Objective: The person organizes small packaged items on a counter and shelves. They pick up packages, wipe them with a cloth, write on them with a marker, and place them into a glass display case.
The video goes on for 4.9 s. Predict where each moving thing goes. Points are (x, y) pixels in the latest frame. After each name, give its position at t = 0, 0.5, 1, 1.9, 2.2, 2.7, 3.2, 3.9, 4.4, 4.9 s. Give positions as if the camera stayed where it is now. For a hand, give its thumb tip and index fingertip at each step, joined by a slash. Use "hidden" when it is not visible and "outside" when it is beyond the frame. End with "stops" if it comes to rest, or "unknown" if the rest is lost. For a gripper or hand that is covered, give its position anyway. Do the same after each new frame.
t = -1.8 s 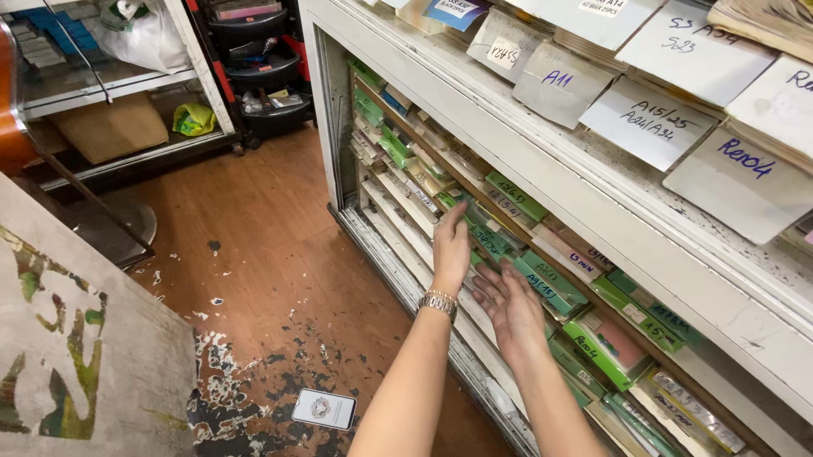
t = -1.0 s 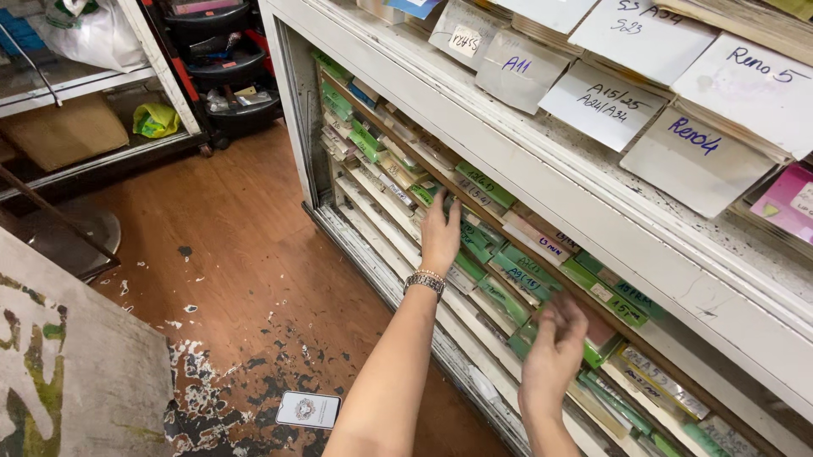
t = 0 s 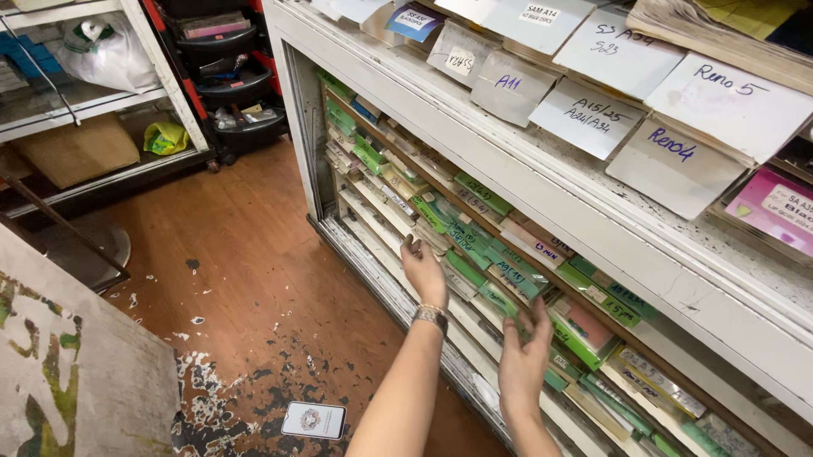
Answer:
left hand: (427, 241)/(414, 233) (434, 219)/(436, 226) (446, 224)/(441, 230) (470, 257)/(464, 239) (482, 267)/(466, 246) (515, 289)/(497, 251) (448, 252)/(459, 247) unknown
right hand: (514, 321)/(548, 300) (511, 327)/(513, 309) (498, 324)/(497, 307) (489, 296)/(514, 276) (520, 320)/(527, 299) (527, 316)/(531, 276) (496, 267)/(497, 234) unknown

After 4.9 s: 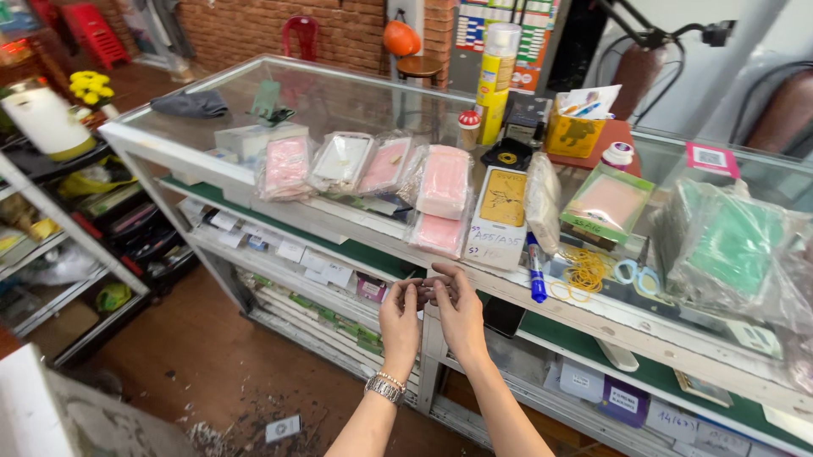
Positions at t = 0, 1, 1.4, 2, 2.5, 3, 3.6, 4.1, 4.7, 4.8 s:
left hand: (411, 286)/(421, 284) outside outside outside outside outside outside outside outside outside
right hand: (436, 285)/(433, 268) outside outside outside outside outside outside outside outside outside

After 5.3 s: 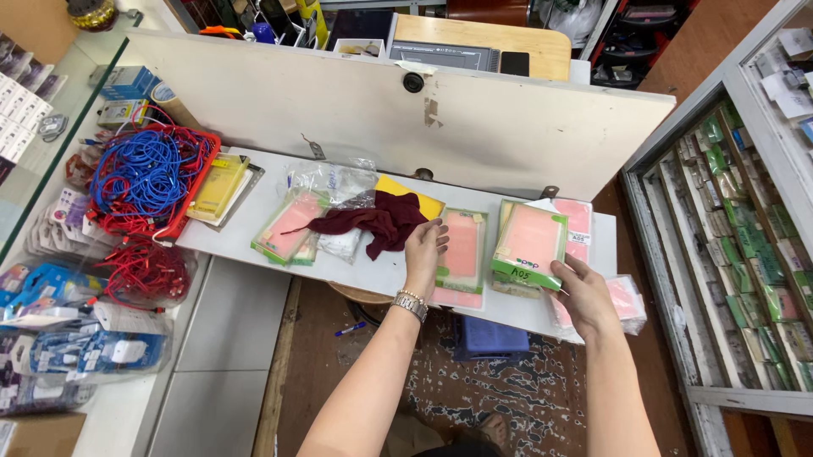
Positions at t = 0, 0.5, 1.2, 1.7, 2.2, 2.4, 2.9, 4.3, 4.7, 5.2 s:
pink and green box marked A05: (530, 244) (477, 248) (467, 237) (477, 229) (463, 234) (465, 238) (462, 246) stops
pink and green clear box: (461, 249) (454, 237) (444, 219) (440, 218) (440, 219) hidden hidden hidden hidden hidden
stack of yellow-faced boxes: (504, 254) (504, 254) (504, 254) (504, 254) (504, 254) (504, 254) (528, 254) (324, 199) (329, 177) (402, 219)
maroon cloth: (380, 222) (380, 222) (380, 222) (380, 222) (380, 222) (380, 222) (380, 222) (403, 221) (424, 155) (434, 172)
left hand: (436, 228)/(442, 222) (447, 252)/(449, 255) (447, 225)/(446, 234) (435, 221)/(438, 226) (457, 237)/(451, 234) (461, 246)/(442, 221) (515, 256)/(502, 258) (302, 184)/(311, 179) (308, 160)/(322, 162) (383, 200)/(392, 197)
right hand: (556, 264)/(561, 255) (495, 271)/(510, 257) (478, 252)/(482, 262) (484, 245)/(506, 249) (526, 263)/(544, 266) (557, 276)/(565, 282) (549, 277)/(553, 287) (387, 230)/(404, 208) (419, 165)/(423, 160) (426, 178)/(439, 180)

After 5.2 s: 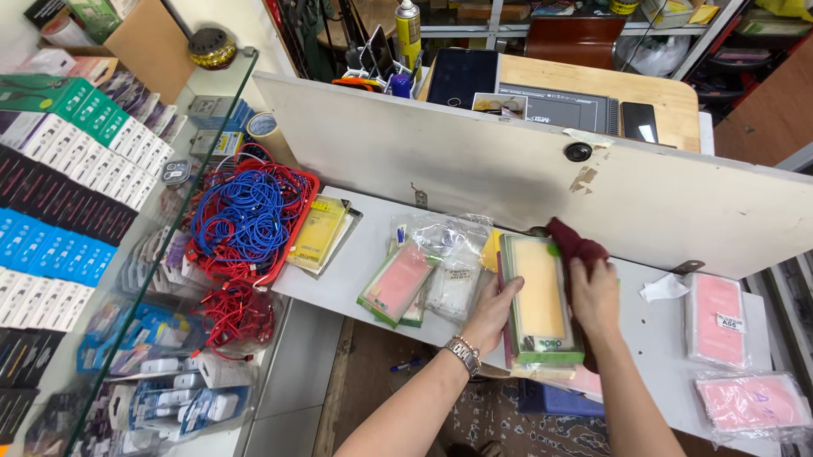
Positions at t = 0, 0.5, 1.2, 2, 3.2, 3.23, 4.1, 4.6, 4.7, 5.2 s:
stack of yellow-faced boxes: (539, 301) (556, 329) (526, 316) (536, 268) (534, 313) (528, 311) (517, 260) (680, 334) (748, 361) outside
maroon cloth: (578, 250) (591, 242) (545, 295) (581, 295) (560, 219) (547, 219) (518, 311) stops
left hand: (519, 280)/(520, 272) (537, 302)/(538, 292) (502, 290)/(506, 280) (515, 241)/(512, 238) (509, 250)/(505, 241) (500, 250)/(495, 241) (489, 218)/(502, 224) (638, 274)/(651, 286) (678, 291)/(690, 302) outside
right hand: (574, 259)/(581, 258) (592, 252)/(593, 253) (549, 327)/(564, 304) (593, 282)/(571, 277) (528, 246)/(549, 250) (512, 246)/(535, 254) (555, 258)/(541, 258) (725, 346)/(690, 335) (810, 388)/(767, 370) outside

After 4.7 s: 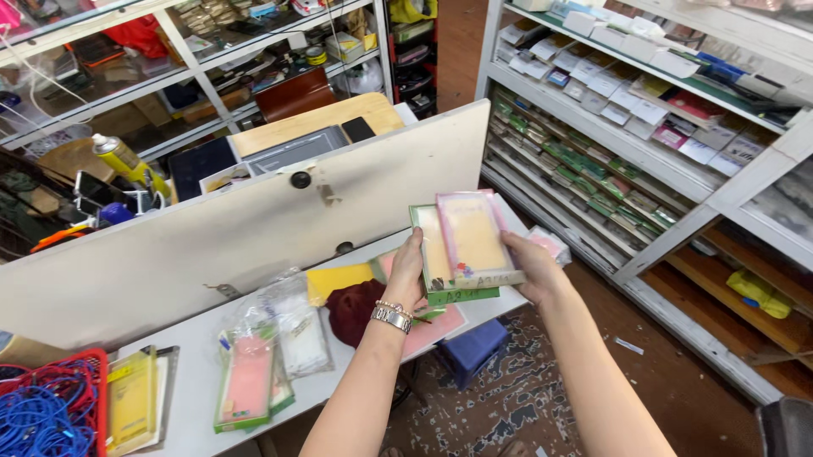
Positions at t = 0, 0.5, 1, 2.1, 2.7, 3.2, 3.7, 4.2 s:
stack of yellow-faced boxes: (467, 244) (620, 239) (625, 203) (551, 159) (527, 169) (515, 165) (517, 162) (516, 158)
left hand: (418, 229)/(434, 229) (563, 216)/(575, 219) (605, 179)/(605, 187) (540, 144)/(534, 153) (510, 168)/(505, 174) (512, 171)/(505, 173) (511, 166)/(505, 167) (509, 160)/(504, 161)
right hand: (509, 233)/(493, 239) (674, 232)/(653, 222) (650, 200)/(638, 196) (561, 157)/(555, 163) (535, 167)/(530, 168) (533, 161)/(531, 165) (538, 156)/(537, 153) (539, 156)/(541, 153)

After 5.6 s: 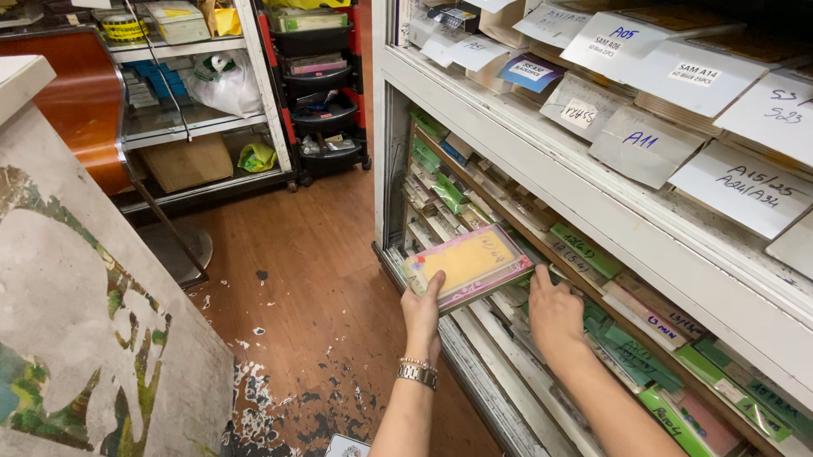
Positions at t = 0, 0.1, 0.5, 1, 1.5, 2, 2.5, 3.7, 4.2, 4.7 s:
stack of yellow-faced boxes: (467, 265) (464, 266) (470, 274) (465, 266) (471, 267) (468, 265) (471, 267) (492, 260) (502, 255) (502, 256)
left hand: (438, 275)/(432, 268) (436, 274)/(432, 269) (427, 273)/(429, 278) (428, 260)/(429, 265) (439, 269)/(435, 267) (440, 270)/(437, 267) (450, 274)/(446, 273) (463, 274)/(452, 273) (493, 268)/(483, 267) (491, 264)/(477, 260)
right hand: (540, 301)/(541, 280) (536, 300)/(539, 276) (531, 303)/(541, 276) (530, 313)/(540, 283) (489, 294)/(520, 281) (479, 281)/(511, 270) (490, 285)/(521, 273) (487, 317)/(483, 273) (518, 319)/(506, 271) (502, 330)/(510, 288)

